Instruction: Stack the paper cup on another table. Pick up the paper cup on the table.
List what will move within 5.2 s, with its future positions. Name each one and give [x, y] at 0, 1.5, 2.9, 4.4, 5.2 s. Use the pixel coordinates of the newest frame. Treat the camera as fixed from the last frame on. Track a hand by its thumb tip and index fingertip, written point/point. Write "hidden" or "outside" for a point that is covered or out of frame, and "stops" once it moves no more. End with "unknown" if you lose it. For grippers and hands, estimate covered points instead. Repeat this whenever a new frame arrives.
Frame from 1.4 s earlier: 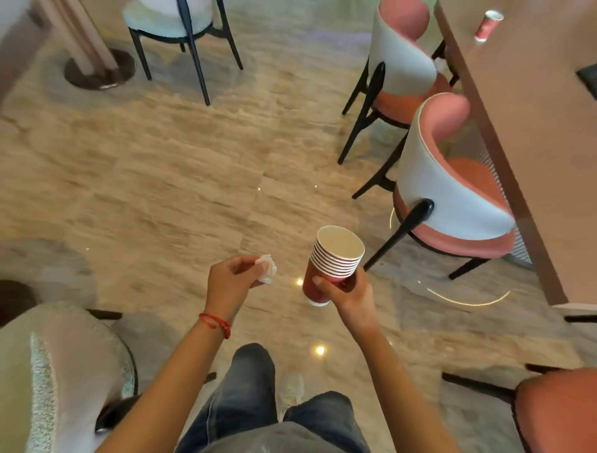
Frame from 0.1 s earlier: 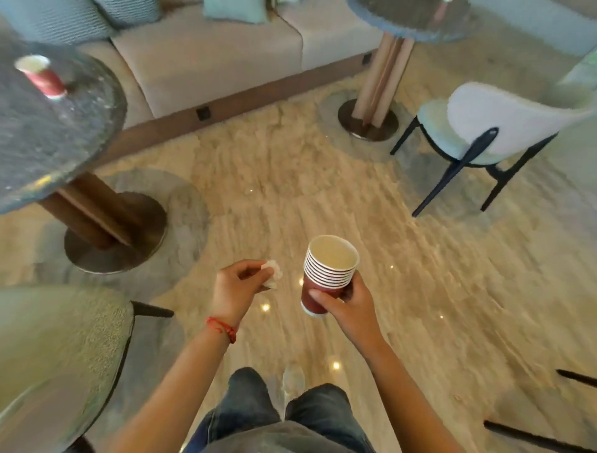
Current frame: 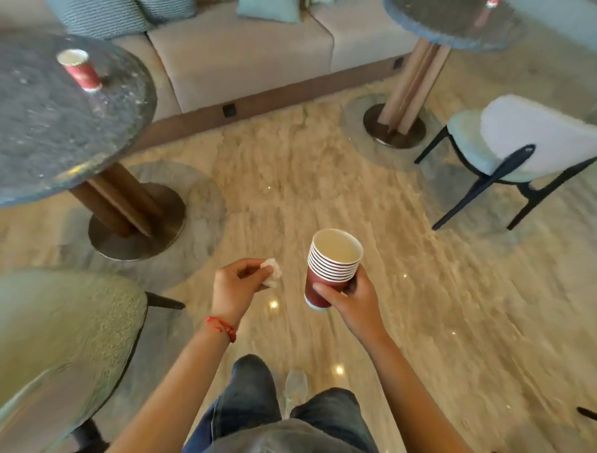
stack of red paper cups: [331, 268] [227, 39] [63, 31] [69, 78] [87, 85]
crumpled white tissue: [271, 272] [190, 55] [79, 50] [76, 91] [134, 85]
red paper cup: [80, 70] [80, 70] [80, 70] [87, 86] [111, 83]
left hand: [268, 266]/[270, 260] [188, 53]/[188, 50] [74, 50]/[70, 46] [70, 92]/[69, 91] [133, 89]/[129, 84]
right hand: [314, 287]/[332, 258] [221, 47]/[226, 41] [80, 43]/[62, 32] [87, 88]/[62, 79] [111, 78]/[84, 97]

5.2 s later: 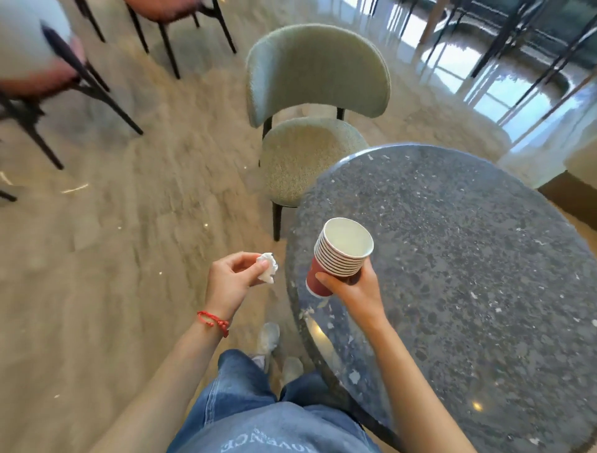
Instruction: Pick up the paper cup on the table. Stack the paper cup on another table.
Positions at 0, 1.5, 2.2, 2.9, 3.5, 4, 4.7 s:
stack of red paper cups: [340, 255] outside outside outside outside outside outside
crumpled white tissue: [268, 267] outside outside outside outside outside outside
red paper cup: [320, 280] outside outside outside outside outside outside
left hand: [268, 262]/[268, 259] outside outside outside outside outside outside
right hand: [314, 277]/[339, 246] outside outside outside outside outside outside

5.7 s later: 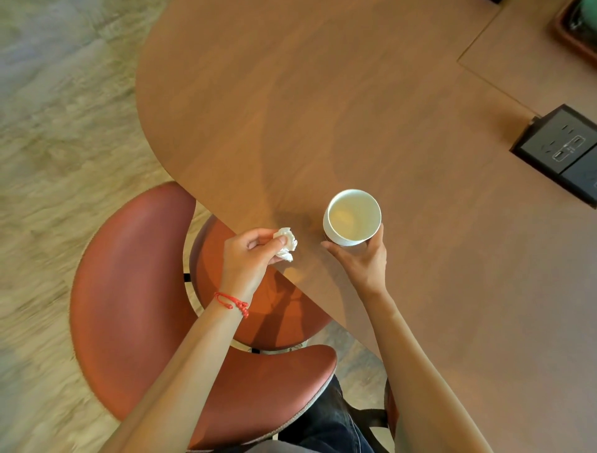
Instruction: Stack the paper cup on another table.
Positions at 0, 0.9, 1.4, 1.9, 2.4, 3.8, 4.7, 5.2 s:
stack of red paper cups: [353, 219] [262, 238] outside outside outside outside outside outside
crumpled white tissue: [285, 244] [169, 298] outside outside outside outside outside outside
red paper cup: hidden [232, 277] outside outside outside outside outside outside
left hand: [284, 237]/[285, 232] [167, 289]/[162, 287] outside outside outside outside outside outside
right hand: [322, 241]/[361, 210] [230, 286]/[264, 235] outside outside outside outside outside outside

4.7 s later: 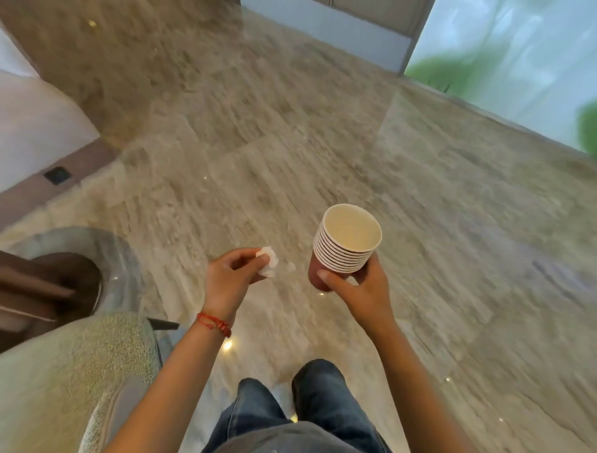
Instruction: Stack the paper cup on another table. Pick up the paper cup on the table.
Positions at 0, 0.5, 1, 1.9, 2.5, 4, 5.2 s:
stack of red paper cups: [345, 245] [271, 113] [175, 63] [31, 11] outside outside outside
crumpled white tissue: [267, 262] [220, 144] [136, 94] [11, 49] outside outside outside
red paper cup: [322, 275] [265, 140] [175, 84] [41, 30] outside hidden hidden
left hand: [265, 256]/[266, 251] [217, 140]/[218, 135] [133, 92]/[131, 85] [4, 48]/[3, 45] outside outside outside
right hand: [319, 274]/[345, 242] [260, 135]/[267, 115] [170, 80]/[173, 66] [35, 23]/[32, 19] outside outside outside

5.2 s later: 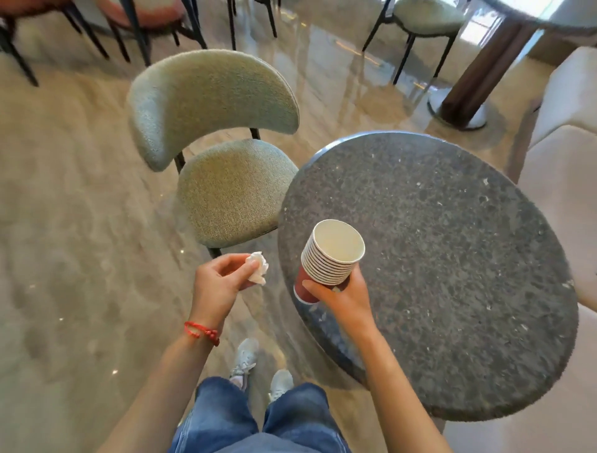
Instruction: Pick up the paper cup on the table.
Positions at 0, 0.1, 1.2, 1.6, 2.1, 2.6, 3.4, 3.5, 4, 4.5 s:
stack of red paper cups: [329, 258] [302, 255] outside outside outside outside outside outside outside outside
crumpled white tissue: [257, 267] [231, 273] outside outside outside outside outside outside outside outside
red paper cup: [308, 288] [284, 288] outside outside outside outside outside outside outside outside
left hand: [257, 260]/[257, 258] [230, 266]/[230, 262] outside outside outside outside outside outside outside outside
right hand: [302, 286]/[326, 253] [277, 288]/[300, 251] outside outside outside outside outside outside outside outside

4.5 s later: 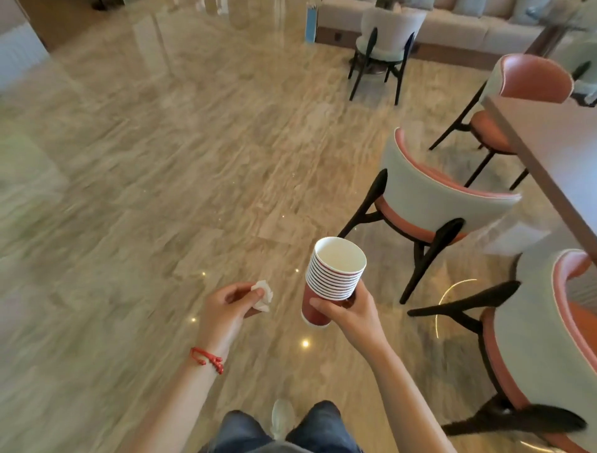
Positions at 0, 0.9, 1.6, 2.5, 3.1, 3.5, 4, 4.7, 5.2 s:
stack of red paper cups: [334, 276] [286, 89] [295, 33] outside outside outside outside outside outside
crumpled white tissue: [262, 296] [249, 93] [270, 40] [275, 1] outside outside outside outside outside
red paper cup: [317, 310] [275, 102] [289, 42] [288, 2] outside outside outside outside outside
left hand: [261, 291]/[262, 287] [249, 93]/[249, 88] [270, 39]/[270, 36] [274, 0]/outside outside outside outside outside outside
right hand: [311, 303]/[328, 273] [272, 97]/[283, 91] [286, 35]/[293, 38] [286, 2]/outside outside outside outside outside outside

